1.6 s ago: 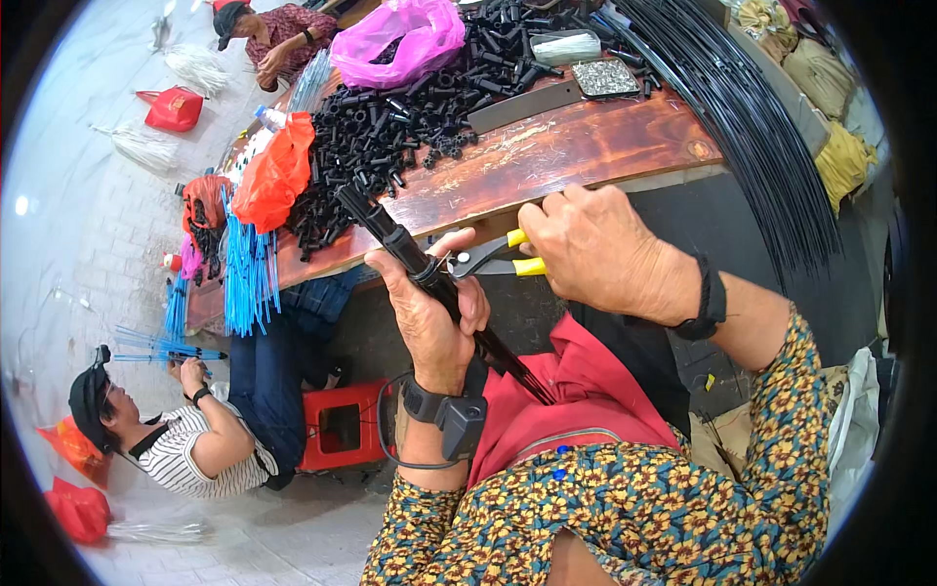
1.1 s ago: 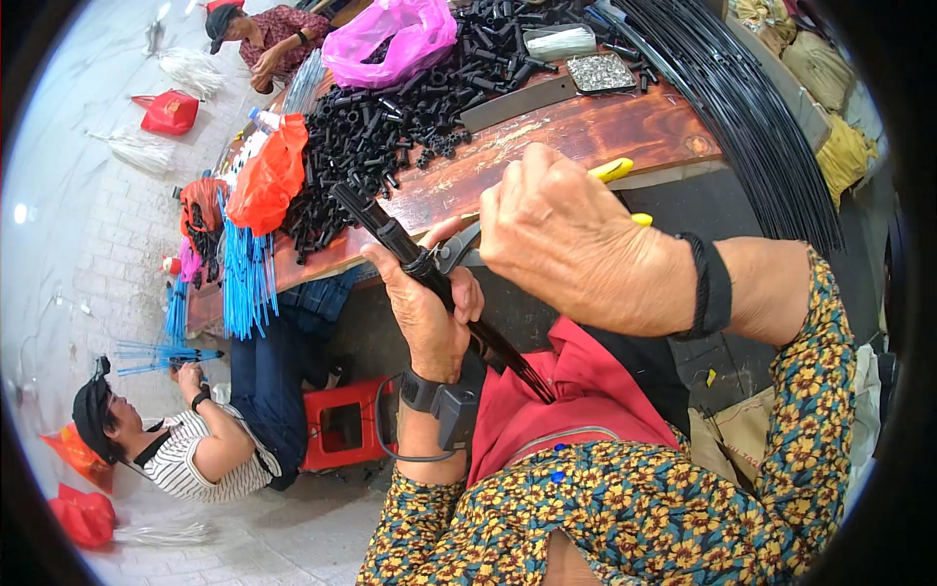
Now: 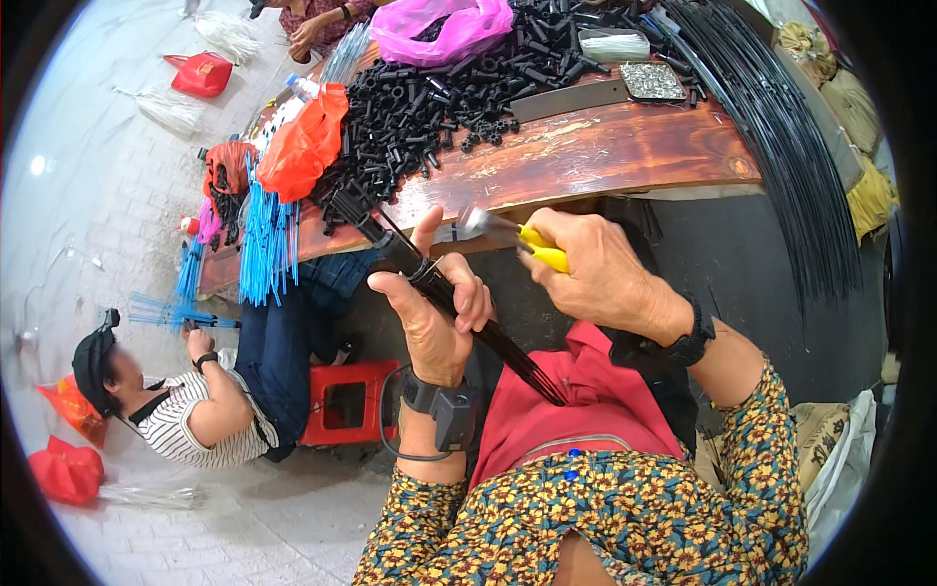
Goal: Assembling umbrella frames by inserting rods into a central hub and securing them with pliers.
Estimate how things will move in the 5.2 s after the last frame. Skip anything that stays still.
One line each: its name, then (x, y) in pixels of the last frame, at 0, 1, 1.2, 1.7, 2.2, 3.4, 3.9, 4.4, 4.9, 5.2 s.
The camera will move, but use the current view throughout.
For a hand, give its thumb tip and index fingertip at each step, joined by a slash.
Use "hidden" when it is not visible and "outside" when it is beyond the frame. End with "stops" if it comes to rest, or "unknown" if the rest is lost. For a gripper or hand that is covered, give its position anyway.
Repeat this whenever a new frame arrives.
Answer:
black umbrella rib bundle with hub: (436, 287) (436, 288) (423, 287) (428, 282) (428, 280) (473, 292) (477, 291) (485, 284) (477, 268) (472, 267)
yellow-handled end-cutting pliers: (527, 239) (458, 251) (508, 248) (504, 252) (506, 247) (568, 257) (573, 252) (579, 281) (557, 251) (550, 248)
left hand: (353, 286)/(439, 208) (369, 275)/(450, 221) (358, 282)/(433, 222) (373, 280)/(455, 226) (374, 277)/(458, 228) (509, 280)/(511, 246) (513, 284)/(511, 243) (506, 288)/(528, 244) (407, 239)/(516, 232) (402, 239)/(506, 224)
right hand: (538, 263)/(541, 243) (453, 278)/(451, 274) (516, 269)/(510, 237) (534, 252)/(512, 203) (534, 235)/(515, 195) (606, 292)/(586, 234) (613, 273)/(594, 212) (648, 342)/(623, 326) (600, 282)/(561, 219) (587, 262)/(557, 197)

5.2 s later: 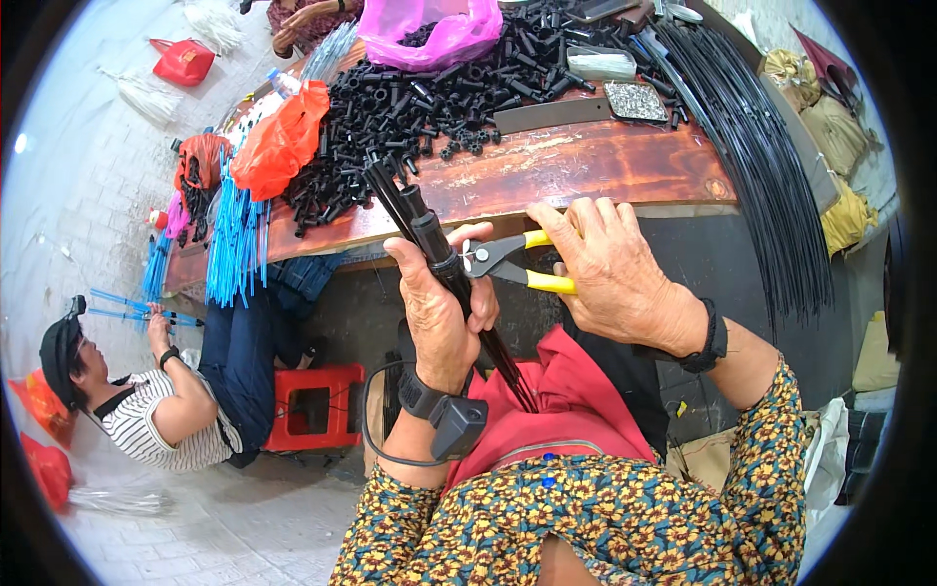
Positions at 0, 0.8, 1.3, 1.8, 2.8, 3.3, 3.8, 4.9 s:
black umbrella rib bundle with hub: (452, 275) (455, 270) (459, 266) (457, 259) (452, 260) (446, 268) (454, 253) (446, 288)
yellow-handled end-cutting pliers: (530, 259) (588, 202) (538, 257) (531, 244) (603, 171) (626, 82) (613, 76) (556, 194)
left hand: (384, 243)/(487, 233) (387, 237)/(481, 216) (399, 232)/(482, 220) (400, 231)/(483, 218) (391, 233)/(473, 209) (387, 233)/(450, 210) (403, 221)/(456, 212) (490, 271)/(467, 241)
right hand: (565, 274)/(541, 209) (599, 232)/(593, 202) (571, 270)/(562, 251) (569, 250)/(553, 197) (599, 198)/(613, 191) (643, 99)/(639, 93) (628, 93)/(630, 89) (499, 252)/(496, 228)

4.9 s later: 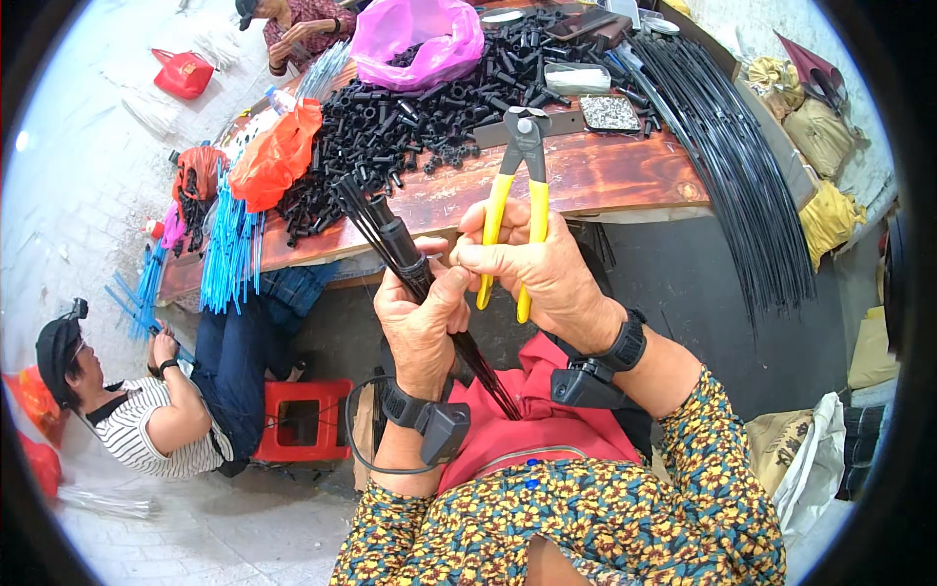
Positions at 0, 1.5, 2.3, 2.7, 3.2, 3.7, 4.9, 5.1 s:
black umbrella rib bundle with hub: (423, 287) (427, 278) (436, 275) (435, 278) (442, 277) (442, 275) (416, 287) (401, 293)
yellow-handled end-cutting pliers: (520, 198) (475, 208) (506, 232) (508, 236) (505, 237) (511, 216) (460, 210) (495, 270)
left hand: (463, 270)/(442, 244) (448, 270)/(451, 227) (380, 248)/(448, 222) (380, 250)/(448, 223) (388, 250)/(452, 223) (389, 248)/(458, 229) (350, 259)/(441, 219) (333, 265)/(431, 228)
right hand: (468, 250)/(466, 230) (477, 265)/(464, 248) (456, 254)/(451, 235) (454, 262)/(449, 241) (460, 253)/(458, 235) (464, 251)/(457, 231) (437, 267)/(452, 259) (501, 289)/(518, 269)

